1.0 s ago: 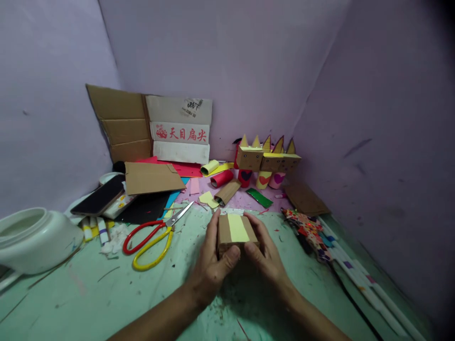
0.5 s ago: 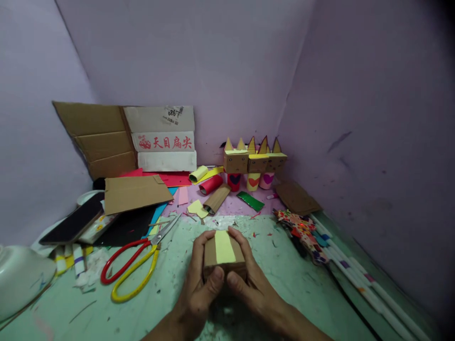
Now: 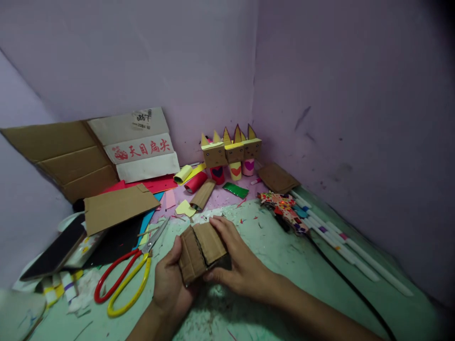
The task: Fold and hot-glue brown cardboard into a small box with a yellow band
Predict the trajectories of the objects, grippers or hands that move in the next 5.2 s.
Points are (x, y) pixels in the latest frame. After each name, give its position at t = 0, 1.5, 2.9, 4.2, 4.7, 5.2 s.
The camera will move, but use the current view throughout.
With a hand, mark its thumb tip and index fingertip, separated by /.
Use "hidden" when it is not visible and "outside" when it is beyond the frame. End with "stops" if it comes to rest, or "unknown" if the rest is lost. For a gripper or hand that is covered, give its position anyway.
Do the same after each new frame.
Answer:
brown cardboard box with yellow band: (203, 252) (211, 260) (209, 255) (206, 260) (205, 261) (208, 249)
left hand: (183, 240)/(196, 227) (193, 237)/(211, 239) (193, 233)/(212, 234) (196, 235)/(210, 238) (189, 234)/(213, 237) (198, 253)/(194, 230)
right hand: (202, 281)/(207, 219) (202, 296)/(207, 236) (206, 273)/(210, 232) (204, 293)/(206, 233) (215, 291)/(211, 237) (215, 258)/(216, 223)

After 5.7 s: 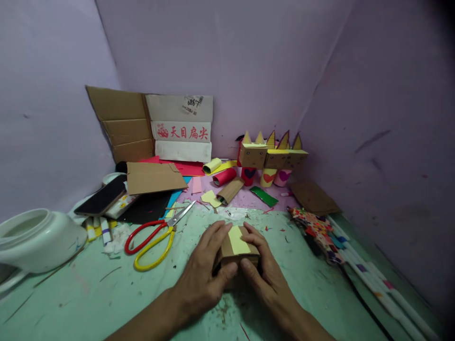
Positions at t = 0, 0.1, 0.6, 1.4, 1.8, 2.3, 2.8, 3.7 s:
brown cardboard box with yellow band: (237, 246) (238, 246) (239, 256) (240, 256) (241, 259) stops
left hand: (234, 263)/(232, 227) (234, 263)/(235, 232) (239, 279)/(234, 236) (237, 276)/(235, 239) (236, 281)/(243, 245) (229, 284)/(244, 250) (234, 282)/(240, 246) (232, 283)/(243, 254)
right hand: (243, 259)/(241, 240) (241, 261)/(241, 240) (235, 283)/(242, 247) (244, 276)/(240, 247) (245, 280)/(241, 252) (244, 287)/(240, 255) (244, 284)/(242, 249) (248, 286)/(246, 272)

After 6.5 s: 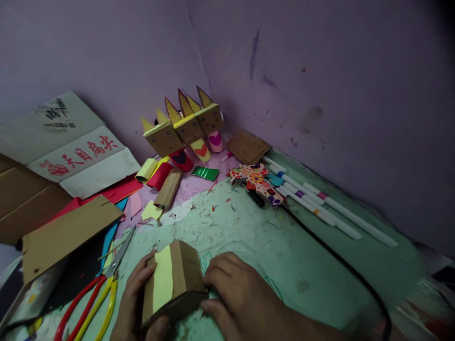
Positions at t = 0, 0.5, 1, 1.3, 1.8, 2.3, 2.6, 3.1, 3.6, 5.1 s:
brown cardboard box with yellow band: (172, 282) (167, 283) (180, 280) (181, 279) (166, 288) (171, 282) (167, 286) (178, 277) (174, 277) (185, 275)
left hand: (161, 301)/(155, 267) (171, 314)/(158, 264) (122, 340)/(131, 264) (125, 335)/(132, 267) (162, 339)/(151, 258) (165, 318)/(156, 259) (166, 318)/(157, 263) (174, 316)/(166, 262) (179, 310)/(158, 255) (182, 298)/(161, 255)
right hand: (206, 303)/(201, 295) (194, 296)/(159, 282) (201, 292)/(181, 276) (201, 290)/(181, 274) (192, 292)/(167, 269) (178, 307)/(177, 241) (178, 311)/(164, 261) (190, 311)/(185, 243) (188, 329)/(175, 264) (273, 188)/(275, 193)

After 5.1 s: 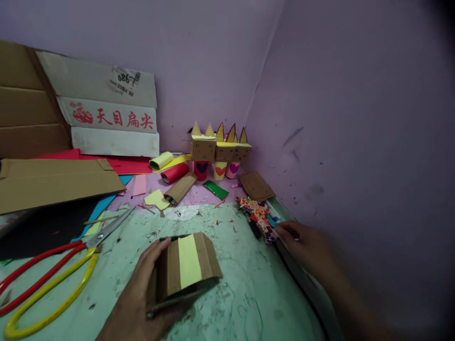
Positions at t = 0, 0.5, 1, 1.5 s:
colorful patterned hot glue gun: (257, 216) (255, 207) (257, 219) (250, 230)
right hand: (277, 226)/(273, 230) (255, 222)/(255, 215) (261, 246)/(250, 231) (258, 253)/(240, 243)

